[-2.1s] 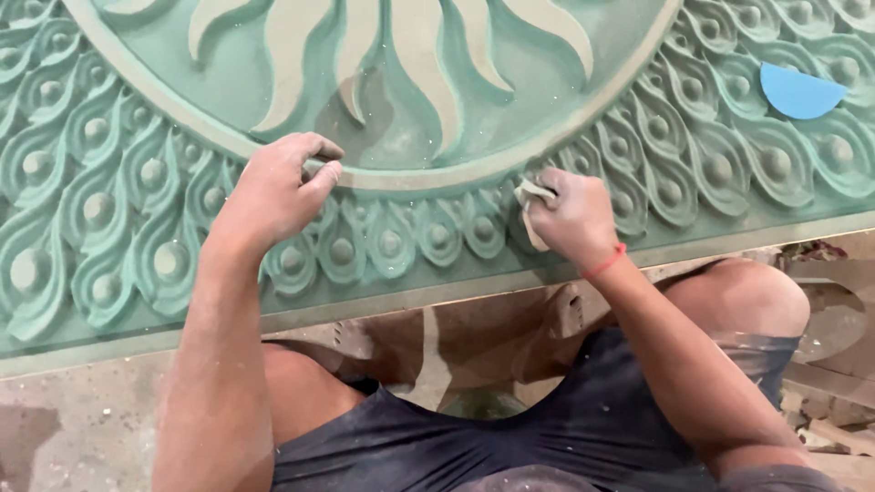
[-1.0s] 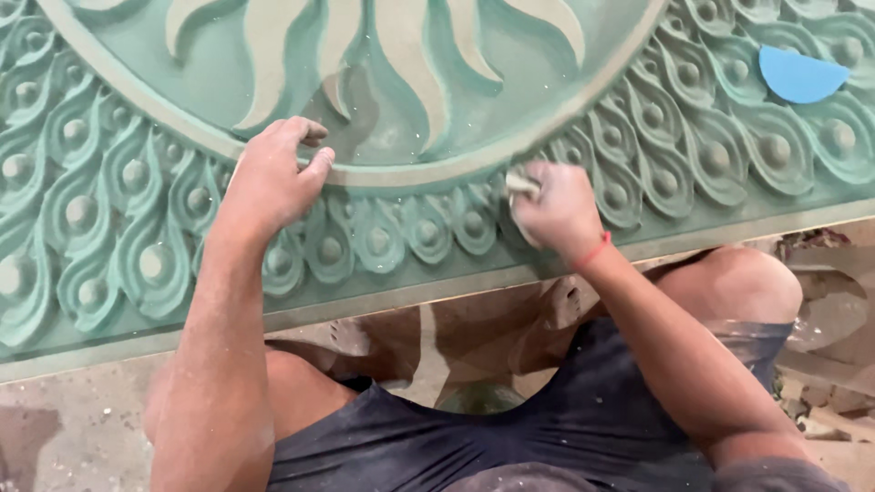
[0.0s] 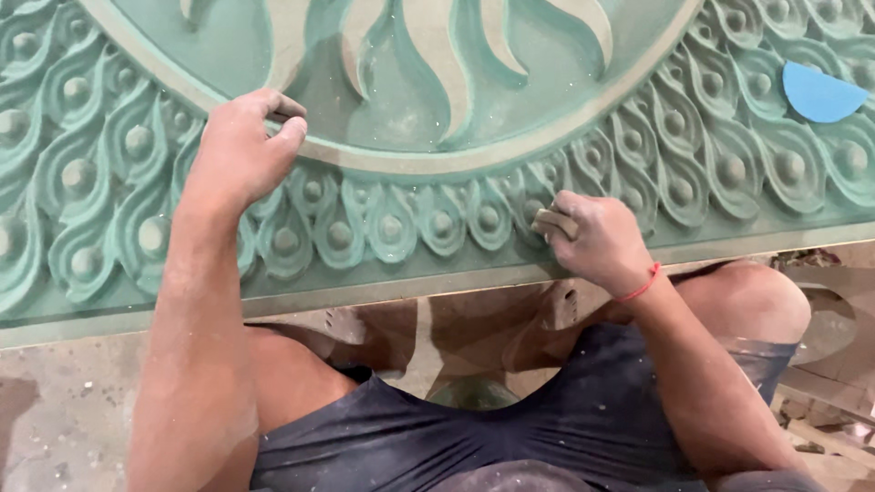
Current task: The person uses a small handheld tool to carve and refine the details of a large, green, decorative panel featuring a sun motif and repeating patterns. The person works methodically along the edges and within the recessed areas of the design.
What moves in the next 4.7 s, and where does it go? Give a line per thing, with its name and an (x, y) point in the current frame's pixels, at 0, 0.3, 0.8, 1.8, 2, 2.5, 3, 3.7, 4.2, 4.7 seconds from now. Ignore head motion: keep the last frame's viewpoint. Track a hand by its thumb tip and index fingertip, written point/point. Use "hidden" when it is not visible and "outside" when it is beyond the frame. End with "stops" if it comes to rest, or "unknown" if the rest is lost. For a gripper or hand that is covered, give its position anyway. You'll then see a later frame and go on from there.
folded pale sandpaper piece: (552, 221) (566, 211) (546, 219) (550, 209) (582, 185) (543, 207) (536, 222) (552, 197) (564, 205) (538, 193)
left hand: (297, 122)/(298, 109) (290, 117)/(291, 107) (295, 118)/(295, 106) (319, 117)/(318, 107) (291, 122)/(290, 112) (306, 120)/(302, 109) (306, 126)/(305, 117) (305, 121)/(301, 116) (312, 122)/(306, 117) (300, 124)/(297, 122)
right hand: (550, 223)/(556, 215) (558, 215)/(568, 208) (532, 218)/(552, 219) (542, 214)/(550, 204) (574, 188)/(583, 183) (552, 209)/(539, 200) (555, 221)/(532, 216) (561, 206)/(556, 195) (560, 218)/(561, 206) (557, 199)/(542, 186)

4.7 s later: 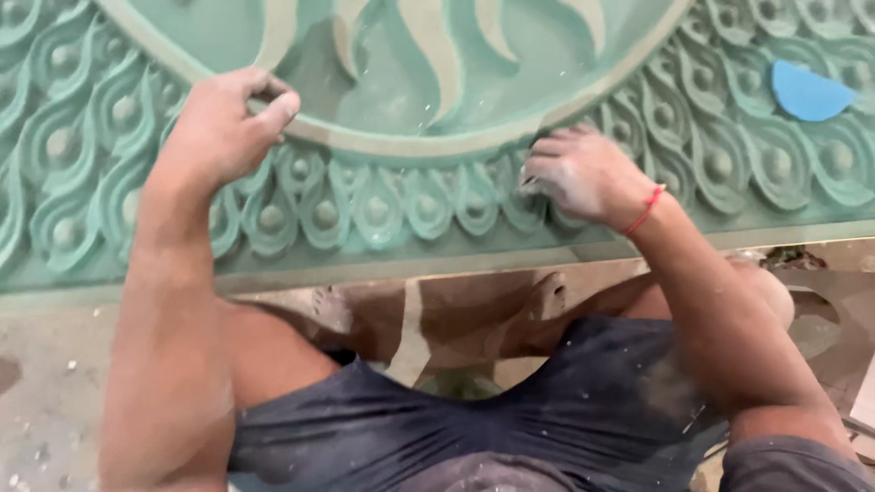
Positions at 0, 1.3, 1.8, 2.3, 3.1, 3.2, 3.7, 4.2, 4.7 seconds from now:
folded pale sandpaper piece: (528, 183) (526, 199) (509, 199) (501, 189) (502, 179) (501, 190) (495, 192) (502, 177) (513, 202)
left hand: (290, 103)/(288, 101) (289, 109)/(282, 102) (291, 80)/(290, 82) (295, 96)/(294, 87) (305, 118)/(300, 110) (305, 124)/(304, 117) (306, 122)/(303, 117) (322, 116)/(313, 113) (325, 118)/(321, 113)
right hand: (546, 190)/(532, 176) (540, 213)/(521, 193) (513, 211)/(507, 195) (512, 201)/(509, 182) (501, 188)/(512, 182) (502, 195)/(511, 187) (497, 200)/(507, 194) (506, 189)/(514, 184) (507, 196)/(517, 193)

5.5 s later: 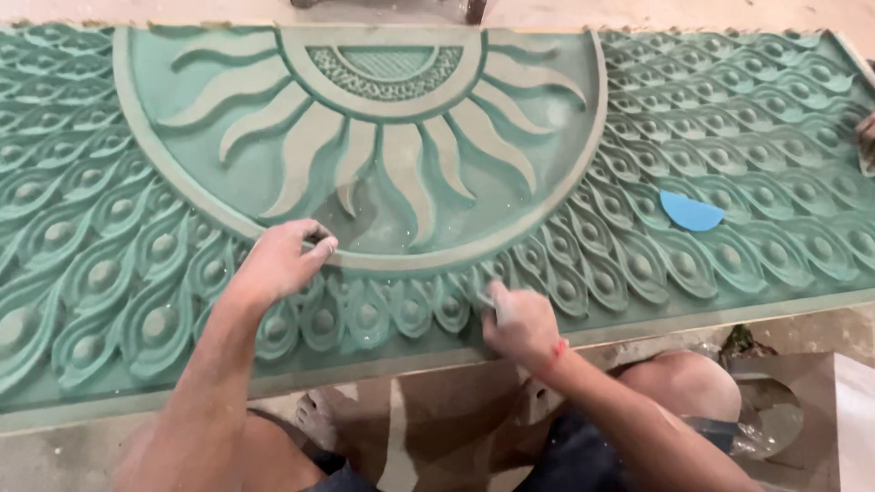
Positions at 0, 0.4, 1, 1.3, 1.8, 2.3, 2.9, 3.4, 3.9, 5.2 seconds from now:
folded pale sandpaper piece: (487, 302) (482, 290) (493, 300) (486, 297) (498, 279) (495, 272) (495, 272) (491, 266) (561, 243) (524, 258)
right hand: (486, 306)/(490, 297) (484, 296)/(490, 285) (514, 307)/(486, 298) (503, 302)/(485, 292) (504, 287)/(491, 279) (495, 279)/(507, 274) (487, 276)/(494, 269) (486, 271)/(497, 270) (552, 240)/(559, 235) (522, 257)/(528, 258)

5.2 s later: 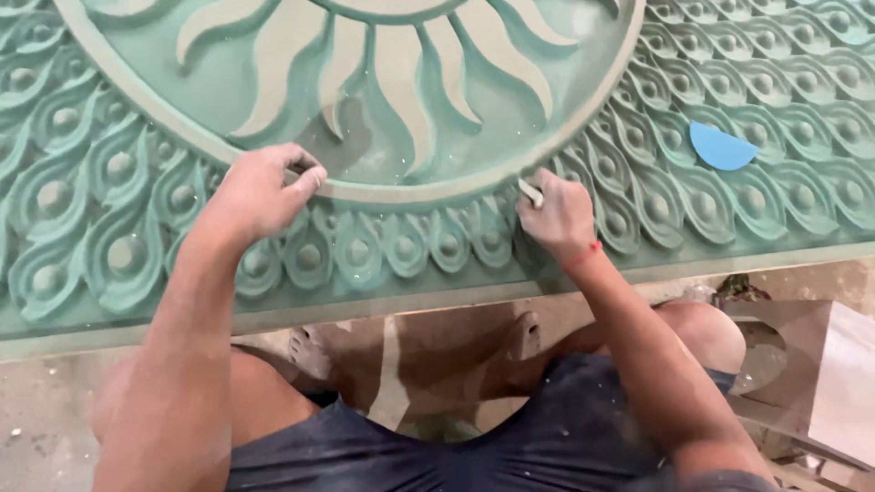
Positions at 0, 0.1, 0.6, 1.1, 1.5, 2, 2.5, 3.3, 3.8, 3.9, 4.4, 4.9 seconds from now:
folded pale sandpaper piece: (529, 193) (527, 182) (538, 198) (555, 219) (564, 236) (564, 233) (560, 235) (539, 238) (529, 222) (527, 206) (528, 202) (529, 231)
right hand: (527, 191)/(534, 192) (523, 182)/(527, 178) (528, 200)/(541, 198) (547, 223)/(558, 219) (554, 229)/(564, 234) (557, 235)/(562, 229) (550, 242)/(553, 231) (540, 243)/(541, 234) (523, 217)/(532, 221) (517, 209)/(533, 213) (523, 207)/(530, 204) (521, 232)/(533, 230)

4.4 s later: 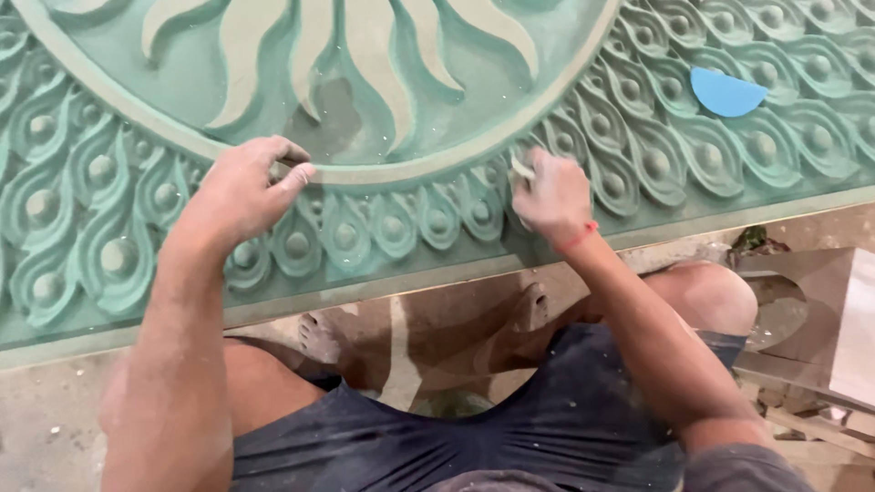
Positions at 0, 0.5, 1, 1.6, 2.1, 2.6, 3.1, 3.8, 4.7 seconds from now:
folded pale sandpaper piece: (522, 169) (526, 200) (524, 186) (529, 149) (534, 175) (526, 177) (517, 185) (525, 167) (519, 151)
left hand: (309, 171)/(303, 159) (310, 174)/(303, 166) (314, 178)/(308, 170) (315, 175)/(308, 166) (318, 177)/(313, 168) (319, 179)/(315, 170) (324, 182)/(319, 171) (325, 181)/(320, 172) (335, 182)/(328, 175)
right hand: (517, 175)/(525, 171) (518, 202)/(530, 199) (523, 189)/(532, 190) (540, 153)/(533, 144) (534, 179)/(534, 167) (530, 183)/(528, 171) (509, 191)/(511, 179) (514, 169)/(519, 156) (509, 157)/(522, 152)

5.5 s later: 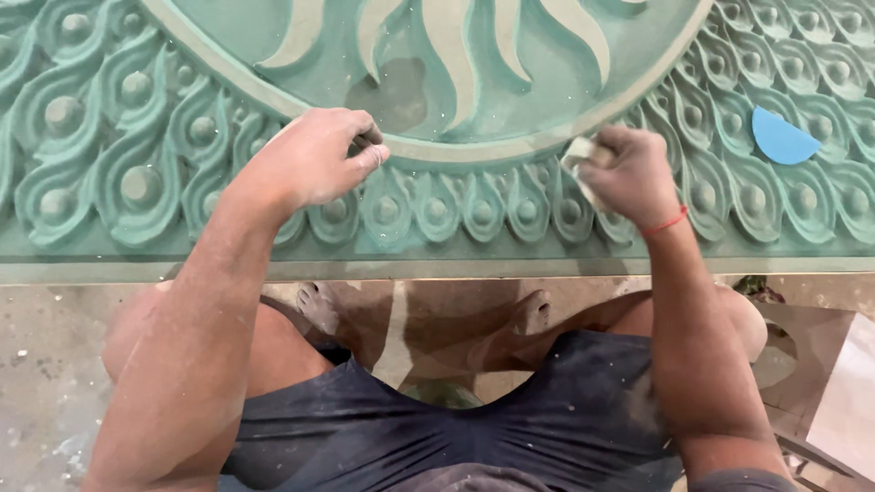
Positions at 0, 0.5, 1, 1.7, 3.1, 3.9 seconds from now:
folded pale sandpaper piece: (585, 154) (560, 159) (534, 184) (520, 166) (518, 162) (524, 168)
left hand: (378, 154)/(372, 145) (379, 153)/(370, 145) (377, 151)/(368, 141) (393, 159)/(382, 148) (356, 123)/(343, 118) (327, 109)/(319, 101)
right hand: (576, 163)/(588, 153) (554, 173)/(555, 155) (550, 191)/(538, 182) (544, 186)/(530, 168) (537, 177)/(525, 161) (545, 179)/(537, 176)

